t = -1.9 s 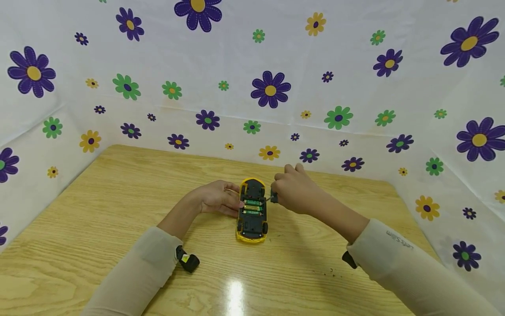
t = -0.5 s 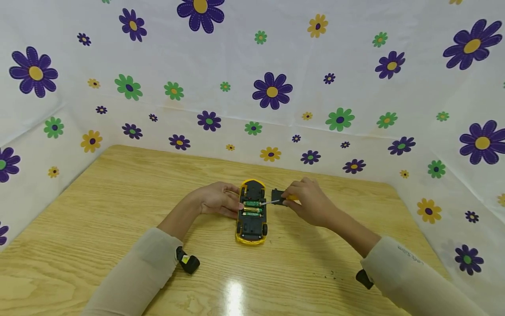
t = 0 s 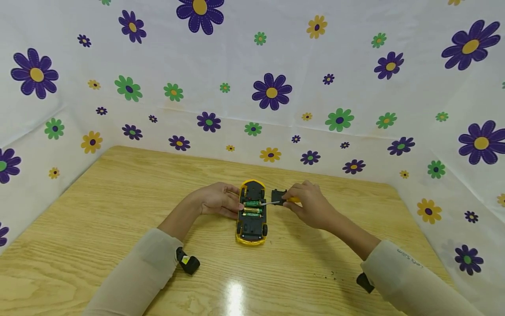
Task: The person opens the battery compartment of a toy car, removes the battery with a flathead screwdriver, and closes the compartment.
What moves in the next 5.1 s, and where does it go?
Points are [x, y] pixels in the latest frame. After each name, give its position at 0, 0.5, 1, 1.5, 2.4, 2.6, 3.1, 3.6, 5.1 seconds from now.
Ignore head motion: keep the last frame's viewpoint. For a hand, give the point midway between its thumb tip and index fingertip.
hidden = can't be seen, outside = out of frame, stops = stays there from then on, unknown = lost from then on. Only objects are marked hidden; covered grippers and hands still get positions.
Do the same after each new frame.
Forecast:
yellow-handled flathead screwdriver: [289, 200] [287, 199] [284, 202] [282, 202] [271, 203] [272, 202] [279, 203] [284, 204] [288, 208]

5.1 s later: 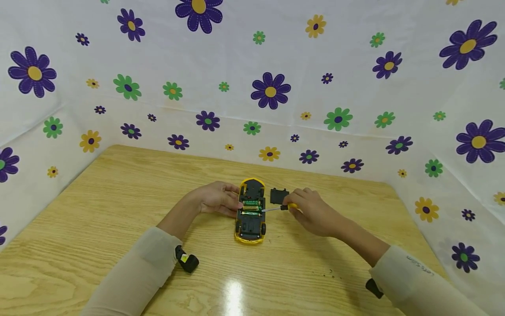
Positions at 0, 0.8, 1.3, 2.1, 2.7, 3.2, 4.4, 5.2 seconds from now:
yellow-handled flathead screwdriver: [287, 207] [282, 206] [273, 204] [273, 204] [285, 205] [287, 208] [287, 209] [294, 206]
right hand: [287, 207] [281, 207] [278, 201] [275, 202] [281, 207] [282, 209] [284, 209] [292, 206]

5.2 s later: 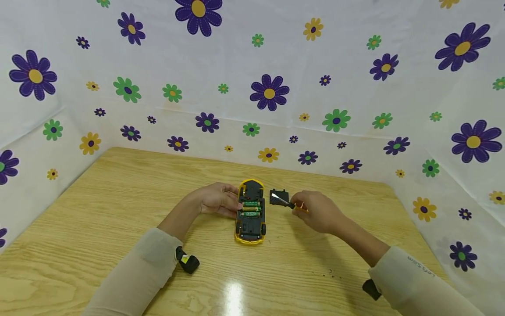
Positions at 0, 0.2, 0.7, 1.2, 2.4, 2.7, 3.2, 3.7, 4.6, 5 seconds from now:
yellow-handled flathead screwdriver: [294, 206] [297, 204] [302, 208] [298, 209] [297, 212] [295, 212] [297, 225] stops
right hand: [292, 206] [295, 205] [299, 202] [296, 204] [297, 202] [296, 200] [282, 195] [266, 195] [259, 199] [255, 198]

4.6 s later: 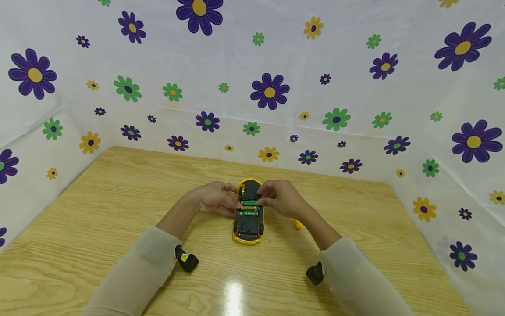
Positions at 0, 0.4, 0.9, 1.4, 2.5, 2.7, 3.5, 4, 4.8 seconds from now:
green and gold AA battery: [249, 203] [250, 201] [248, 202] [247, 202] [263, 200] [269, 201] [276, 205] stops
right hand: [259, 198] [255, 197] [253, 201] [249, 203] [265, 200] [272, 202] [279, 206] stops

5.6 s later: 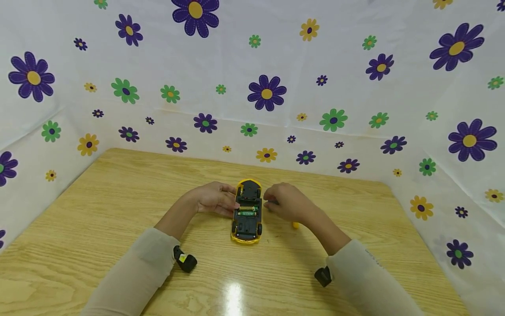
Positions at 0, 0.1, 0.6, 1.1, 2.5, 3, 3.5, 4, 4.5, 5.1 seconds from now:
green and gold AA battery: [248, 208] [248, 208] [248, 208] [243, 208] [244, 209] [244, 209] [245, 208] [253, 207] [265, 208] [272, 212]
right hand: [265, 203] [263, 203] [253, 203] [246, 206] [245, 211] [246, 211] [248, 210] [254, 209] [265, 209] [273, 213]

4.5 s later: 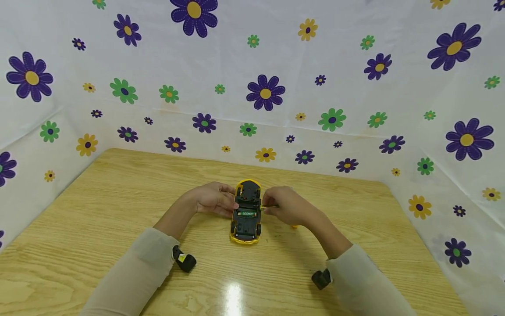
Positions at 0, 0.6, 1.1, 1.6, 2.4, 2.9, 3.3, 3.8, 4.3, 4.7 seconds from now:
green and gold AA battery: [264, 208] [271, 212] [272, 218] [273, 217] [276, 218] hidden hidden hidden hidden hidden
right hand: [264, 209] [272, 212] [272, 217] [273, 217] [268, 207] [258, 209] [251, 211] [244, 213] stops

